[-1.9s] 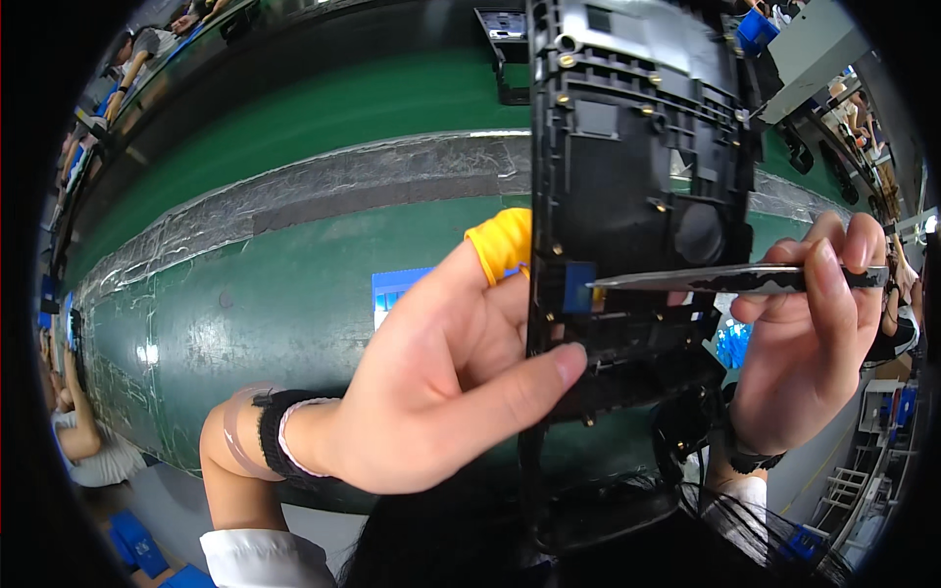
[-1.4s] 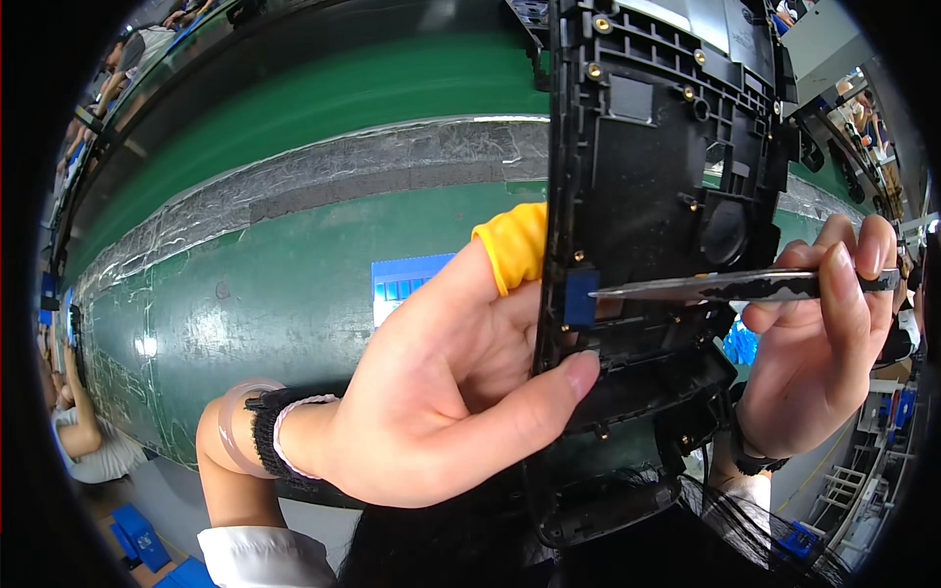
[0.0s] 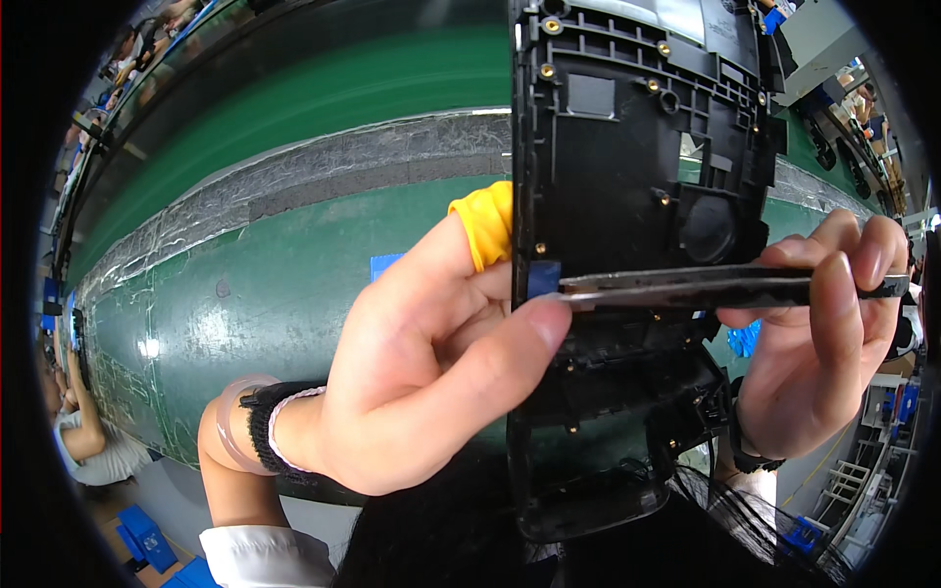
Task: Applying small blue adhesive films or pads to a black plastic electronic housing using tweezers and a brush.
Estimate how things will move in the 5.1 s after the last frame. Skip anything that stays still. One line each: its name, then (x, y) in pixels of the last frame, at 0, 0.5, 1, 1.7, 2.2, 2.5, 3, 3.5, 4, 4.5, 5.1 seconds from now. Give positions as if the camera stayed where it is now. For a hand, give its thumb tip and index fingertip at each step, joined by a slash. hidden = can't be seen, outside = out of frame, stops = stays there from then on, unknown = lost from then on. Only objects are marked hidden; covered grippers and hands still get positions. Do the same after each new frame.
black plastic housing: (632, 250) (614, 230) (651, 241) (623, 213) (460, 135) (467, 149) (461, 153) (455, 154) (633, 29) outside (424, 28)
metal tweezers: (735, 287) (744, 262) (763, 263) (740, 224) (718, 371) (723, 369) (720, 389) (733, 344) (833, 352) (802, 345) (787, 342)
small blue adhesive film: (543, 279) (551, 278) (560, 277) (542, 256) (554, 247) (573, 257) (586, 270) (587, 254) hidden hidden hidden
left hand: (536, 346)/(561, 209) (520, 266)/(578, 161) (531, 277)/(568, 151) (496, 209)/(586, 127) (527, 287)/(463, 88) (538, 322)/(521, 150) (545, 324)/(538, 176) (537, 328)/(541, 260) (369, 33)/outside outside outside/(326, 4)
right hand: (834, 273)/(843, 266) (845, 263)/(838, 219) (834, 267)/(846, 228) (837, 215)/(823, 179) (801, 494)/(847, 468) (801, 504)/(836, 486) (776, 531)/(819, 516) (831, 457)/(860, 463) (825, 327)/(832, 329) (804, 347)/(814, 337) (793, 344)/(806, 335)

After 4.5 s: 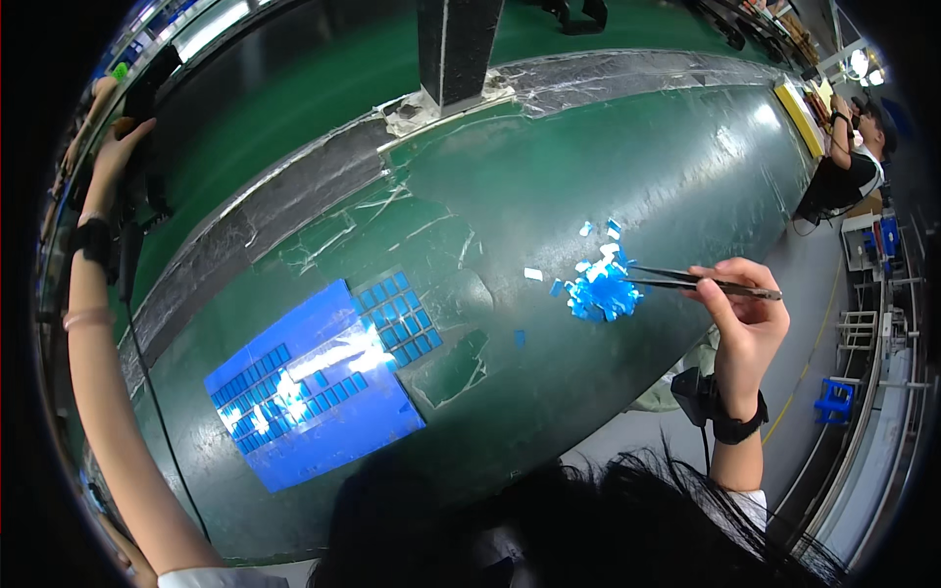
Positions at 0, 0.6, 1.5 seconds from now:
black plastic housing: (147, 140) (148, 185) (148, 185)
metal tweezers: (706, 282) (665, 298) (644, 355)
left hand: (146, 121)/(132, 121) (131, 131)/(129, 152) (136, 440)/(150, 417)
right hand: (708, 284)/(722, 265) (676, 298)/(694, 278) (666, 358)/(679, 348)

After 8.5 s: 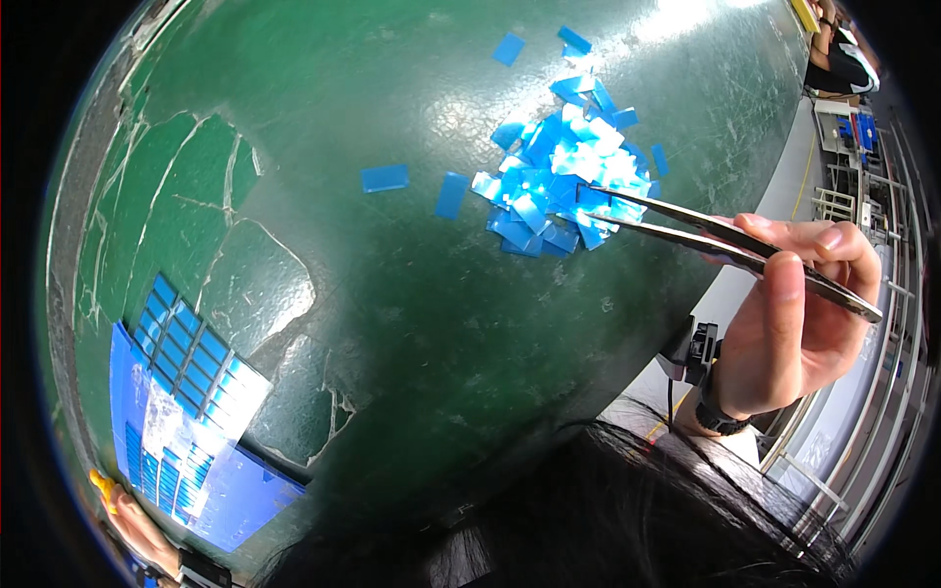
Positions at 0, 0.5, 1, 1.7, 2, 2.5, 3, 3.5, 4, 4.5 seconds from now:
metal tweezers: (735, 247) (729, 246) (664, 210) (636, 180) (637, 172) (695, 187) (663, 306) (840, 263) (179, 522) (209, 459)
blue film backing scrap: (385, 178) (385, 178) (385, 178) (385, 178) (411, 163) (531, 102) (240, 191) stops
right hand: (792, 266)/(831, 212) (789, 277)/(825, 228) (692, 259)/(700, 206) (679, 224)/(676, 157) (683, 214)/(671, 146) (777, 309)/(786, 272) (684, 352)/(666, 381) (850, 269)/(880, 180) (170, 555)/(125, 526) (174, 501)/(157, 442)

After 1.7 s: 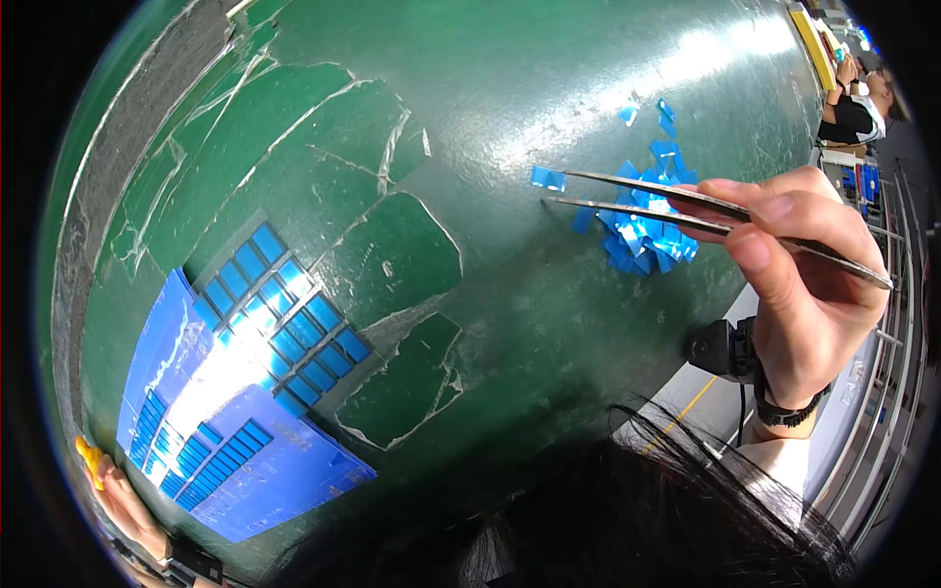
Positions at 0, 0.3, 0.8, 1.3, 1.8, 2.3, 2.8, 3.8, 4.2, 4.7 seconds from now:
metal tweezers: (723, 220) (723, 216) (750, 228) (705, 317) (832, 281) (275, 508) (333, 426) (354, 359) (343, 371) (355, 346)
blue film backing scrap: (547, 178) (542, 175) (678, 162) (412, 156) stops
small blue adhesive film: hidden hidden hidden hidden hidden hidden hidden (269, 424) (269, 424) (284, 410)
right hand: (742, 250)/(751, 210) (744, 244)/(747, 204) (794, 307)/(801, 281) (716, 355)/(709, 373) (839, 285)/(861, 228) (294, 556)/(272, 522) (339, 470)/(378, 380) (363, 364)/(420, 269) (336, 365)/(369, 283) (351, 330)/(385, 254)

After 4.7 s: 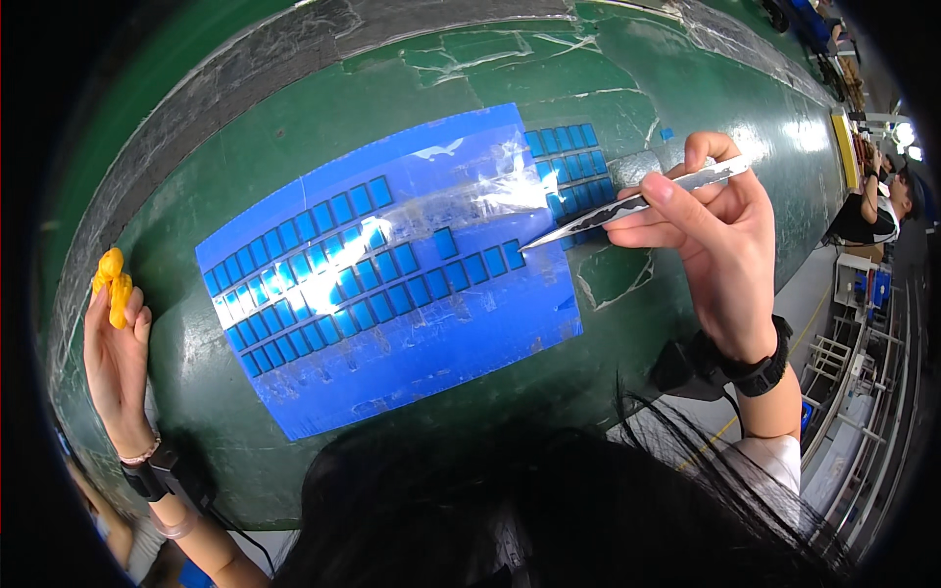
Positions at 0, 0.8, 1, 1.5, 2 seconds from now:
metal tweezers: (640, 201) (655, 91) (652, 81) (649, 78) (649, 42)
small blue adhesive film: (513, 254) (567, 99) (555, 84) (557, 91) (561, 36)
left hand: (101, 296)/(114, 266) (101, 304)/(114, 272) (90, 312)/(100, 280) (95, 313)/(99, 261) (81, 324)/(82, 275)
right hand: (671, 179)/(687, 158) (706, 84)/(690, 76) (703, 77)/(686, 71) (696, 64)/(681, 51) (692, 41)/(681, 32)

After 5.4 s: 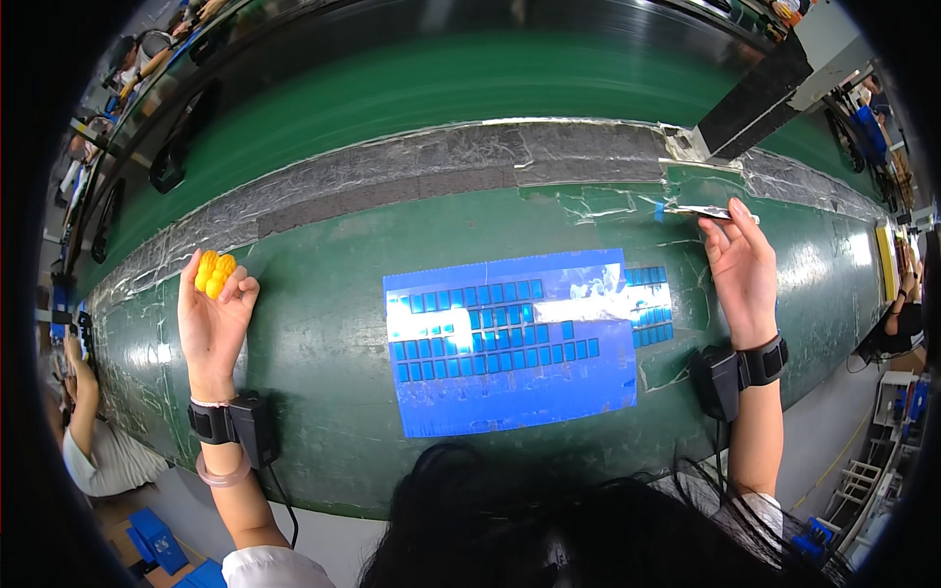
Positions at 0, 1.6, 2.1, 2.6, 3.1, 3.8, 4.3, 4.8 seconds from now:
metal tweezers: hidden (705, 203) (707, 205) (706, 203) (705, 210) (700, 215) (766, 259) (725, 319)
small blue adhesive film: hidden (655, 191) (656, 194) (654, 190) (648, 202) (629, 207) (573, 290) (534, 358)
black plastic housing: (184, 140) (184, 140) (184, 140) (184, 140) (184, 140) (298, 24) (544, 256) (587, 310)
left hand: (199, 252)/(210, 260) (201, 255)/(212, 261) (202, 255)/(213, 261) (203, 252)/(213, 261) (198, 144)/(189, 167) (280, 21)/(298, 28) (488, 328)/(527, 189) (486, 456)/(504, 236)

